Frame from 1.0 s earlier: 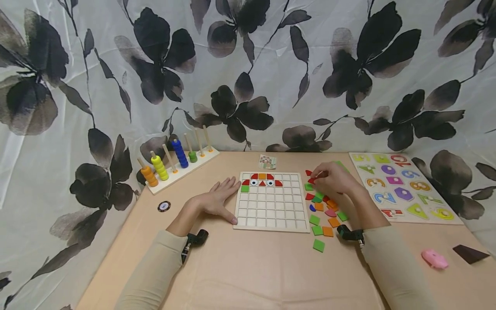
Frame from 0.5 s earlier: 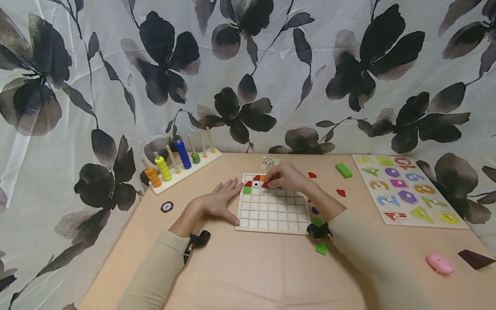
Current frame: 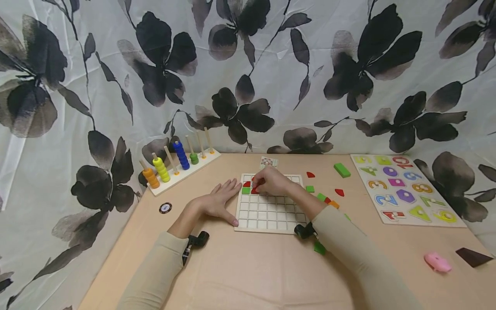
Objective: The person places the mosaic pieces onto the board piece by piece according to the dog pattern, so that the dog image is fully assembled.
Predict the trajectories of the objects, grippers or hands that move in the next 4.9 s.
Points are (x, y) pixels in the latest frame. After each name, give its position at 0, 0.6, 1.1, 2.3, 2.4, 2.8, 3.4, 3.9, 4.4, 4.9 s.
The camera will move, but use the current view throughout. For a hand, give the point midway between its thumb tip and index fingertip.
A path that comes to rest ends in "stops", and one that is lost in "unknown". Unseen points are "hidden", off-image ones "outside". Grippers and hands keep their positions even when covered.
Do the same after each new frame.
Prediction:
red quarter-circle tile: (339, 192) (339, 192) hidden (335, 184) (331, 182) (293, 178) (270, 194) stops
right hand: (254, 190) (253, 191) (286, 178) (333, 188) (329, 184) (292, 180) (269, 196) (268, 196) (268, 197) (277, 194)

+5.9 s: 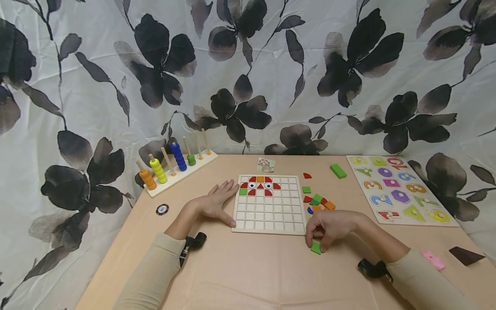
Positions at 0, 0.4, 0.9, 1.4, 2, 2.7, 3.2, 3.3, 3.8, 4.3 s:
green square tile: (316, 247) (316, 243) (298, 200) (277, 190) stops
red quarter-circle tile: (307, 176) (307, 176) (307, 176) (307, 176) (307, 176) (307, 176) (306, 175) (306, 175) (306, 174) (295, 174)
right hand: (315, 251) (315, 243) (297, 198) (276, 188) (274, 192) (275, 192) (296, 172) (300, 173) (304, 176) (293, 174)

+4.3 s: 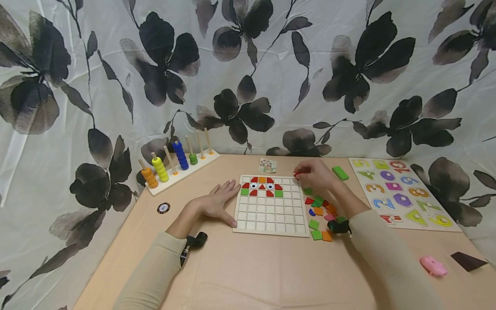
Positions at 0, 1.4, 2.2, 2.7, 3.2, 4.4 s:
red quarter-circle tile: (298, 176) (243, 198) stops
red quarter-circle tile: (308, 201) (308, 201) (308, 201) (308, 201) (308, 201) (254, 198)
right hand: (295, 176) (242, 200) (279, 189) (305, 203) (306, 203) (250, 197)

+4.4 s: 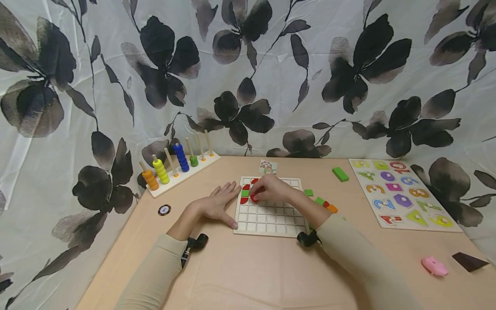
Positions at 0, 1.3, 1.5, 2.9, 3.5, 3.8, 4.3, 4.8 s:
orange square tile: (332, 208) (332, 208) hidden (334, 206) (295, 185) (267, 195) (262, 201) (261, 202)
right hand: (250, 198) (256, 197) (272, 189) (332, 204) (294, 184) (265, 193) (259, 200) (258, 203)

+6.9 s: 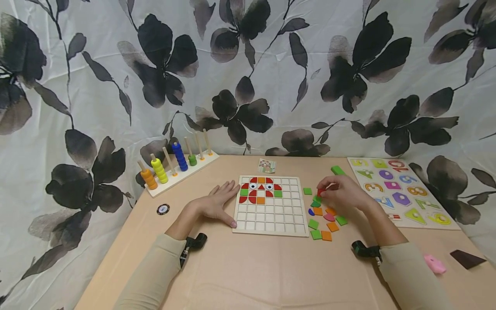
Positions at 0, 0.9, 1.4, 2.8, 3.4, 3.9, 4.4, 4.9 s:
red quarter-circle tile: (320, 192) (269, 199) stops
red quarter-circle tile: (329, 217) hidden hidden (327, 216) (302, 194) (277, 197) (278, 200) (278, 201)
right hand: (319, 192) (266, 200) (266, 202) (326, 219) (300, 195) (275, 196) (276, 200) (275, 201)

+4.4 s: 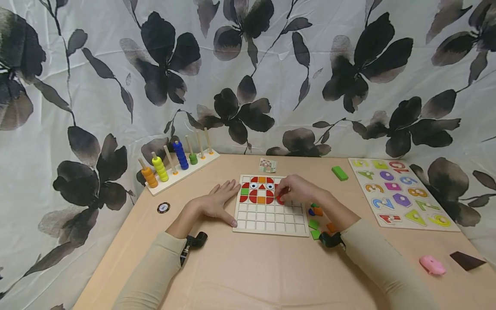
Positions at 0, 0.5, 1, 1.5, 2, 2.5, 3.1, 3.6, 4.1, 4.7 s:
green square tile: (308, 191) (308, 191) (308, 191) (308, 191) (307, 189) (277, 196) (260, 207) stops
right hand: (277, 199) (276, 201) (298, 182) (307, 191) (306, 190) (276, 198) (258, 212) (260, 212) (302, 194) (329, 213)

